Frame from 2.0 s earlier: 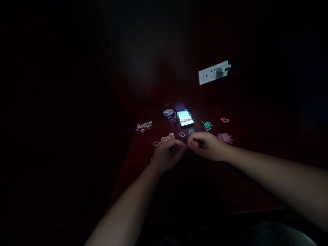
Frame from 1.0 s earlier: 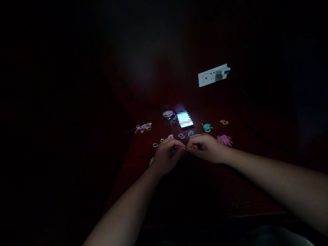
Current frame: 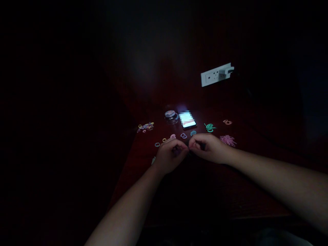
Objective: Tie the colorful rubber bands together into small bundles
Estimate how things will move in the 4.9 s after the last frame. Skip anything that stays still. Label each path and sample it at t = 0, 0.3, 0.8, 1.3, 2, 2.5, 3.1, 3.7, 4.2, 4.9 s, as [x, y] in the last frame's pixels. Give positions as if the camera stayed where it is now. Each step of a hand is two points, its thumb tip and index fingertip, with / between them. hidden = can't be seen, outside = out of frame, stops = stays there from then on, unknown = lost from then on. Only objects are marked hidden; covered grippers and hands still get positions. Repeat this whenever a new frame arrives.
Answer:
purple rubber band: [189, 149] [189, 149] [188, 148] [178, 148] [179, 149] hidden hidden hidden hidden hidden
yellow rubber band: hidden hidden hidden hidden hidden hidden hidden hidden [148, 131] [187, 141]
left hand: [187, 150]/[186, 151] [187, 150]/[185, 151] [186, 149]/[184, 150] [175, 148]/[175, 148] [175, 149]/[178, 148] [152, 140]/[152, 136] [154, 133]/[154, 130] [152, 134]/[152, 130] [152, 132]/[152, 129] [184, 145]/[184, 141]
right hand: [191, 149]/[192, 151] [192, 150]/[192, 151] [193, 150]/[193, 151] [193, 148]/[195, 149] [193, 148]/[195, 148] [193, 148]/[195, 149] [193, 148]/[194, 149] [193, 149]/[194, 149] [192, 149]/[194, 150] [189, 145]/[190, 143]

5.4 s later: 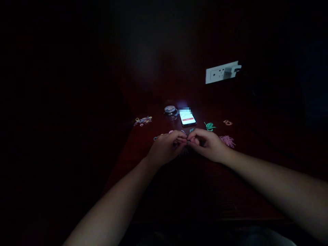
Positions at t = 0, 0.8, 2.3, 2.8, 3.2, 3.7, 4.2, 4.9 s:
left hand: [185, 144]/[187, 138] [185, 142]/[186, 138] [186, 143]/[187, 140] [187, 144]/[187, 141] [190, 145]/[188, 142] [187, 145]/[186, 143] [186, 143]/[183, 140] [185, 143]/[179, 141]
right hand: [189, 143]/[189, 142] [191, 143]/[192, 141] [190, 146]/[192, 145] [190, 147]/[192, 146] [190, 148]/[193, 147] [189, 146]/[192, 146] [190, 146]/[192, 144] [189, 146]/[193, 149]

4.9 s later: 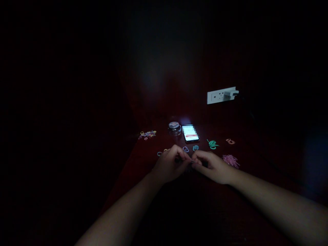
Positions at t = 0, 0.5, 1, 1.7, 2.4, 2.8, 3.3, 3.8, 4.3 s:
yellow rubber band: [192, 161] [191, 161] [187, 154] [190, 160] [192, 163] stops
left hand: [189, 160]/[183, 158] [189, 161]/[182, 159] [185, 157]/[178, 155] [186, 162]/[180, 160] [188, 165]/[184, 163] [186, 166]/[183, 163] [186, 166]/[181, 165] stops

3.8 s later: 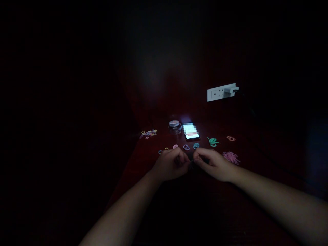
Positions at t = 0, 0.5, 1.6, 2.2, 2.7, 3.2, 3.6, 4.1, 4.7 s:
yellow rubber band: [192, 161] [192, 162] [172, 160] [155, 170] hidden hidden hidden hidden hidden
pink rubber band: hidden hidden hidden hidden hidden hidden hidden [147, 137] [186, 151]
left hand: [188, 164]/[181, 164] [187, 164]/[181, 164] [169, 162]/[164, 165] [152, 171]/[153, 168] [146, 165]/[149, 163] [152, 151]/[153, 147] [156, 141]/[154, 137] [150, 138]/[151, 137] [184, 155]/[186, 150]
right hand: [194, 160]/[198, 164] [195, 164]/[198, 166] [196, 156]/[199, 159] [196, 158]/[198, 159] [195, 159]/[197, 160] [195, 162]/[198, 164] [196, 160]/[199, 163] [197, 159]/[200, 162] [193, 159]/[193, 154]

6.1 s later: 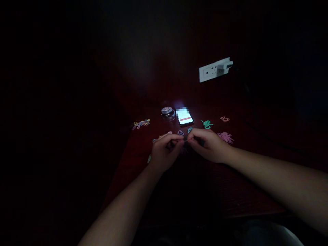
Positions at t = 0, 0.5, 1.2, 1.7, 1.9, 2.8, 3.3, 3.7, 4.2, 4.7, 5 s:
left hand: [183, 142]/[183, 139] [183, 143]/[183, 141] [183, 142]/[183, 143] [182, 142]/[183, 143] [180, 140]/[180, 142] [181, 141]/[182, 143] [181, 140]/[182, 143] [183, 143]/[184, 141] [185, 144]/[183, 144] [181, 143]/[182, 139] [182, 143]/[179, 146]

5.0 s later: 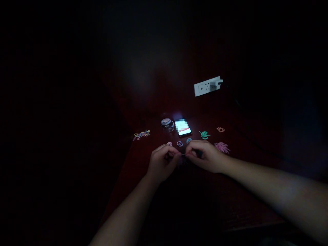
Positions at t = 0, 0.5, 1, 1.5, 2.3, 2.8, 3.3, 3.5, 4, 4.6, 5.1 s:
pink rubber band: [183, 155] [184, 156] [187, 150] [218, 140] [221, 148] hidden hidden hidden hidden hidden hidden
small colored rubber band: hidden hidden hidden hidden hidden hidden hidden hidden hidden [154, 141] [177, 150]
left hand: [180, 154]/[178, 158] [180, 156]/[177, 158] [173, 153]/[172, 156] [175, 156]/[174, 158] [170, 154]/[169, 155] [138, 149]/[139, 147] [147, 140]/[149, 138] [147, 137]/[148, 135] [146, 134]/[148, 134] [155, 141]/[151, 140] [178, 153]/[174, 151]
right hand: [187, 156]/[189, 158] [188, 157]/[189, 159] [192, 151]/[193, 152] [224, 144]/[226, 144] [226, 149]/[226, 149] [216, 139]/[219, 143] [177, 158]/[176, 160] [181, 155]/[179, 157] [182, 159]/[181, 162] [181, 158]/[179, 156] [181, 151]/[178, 152]

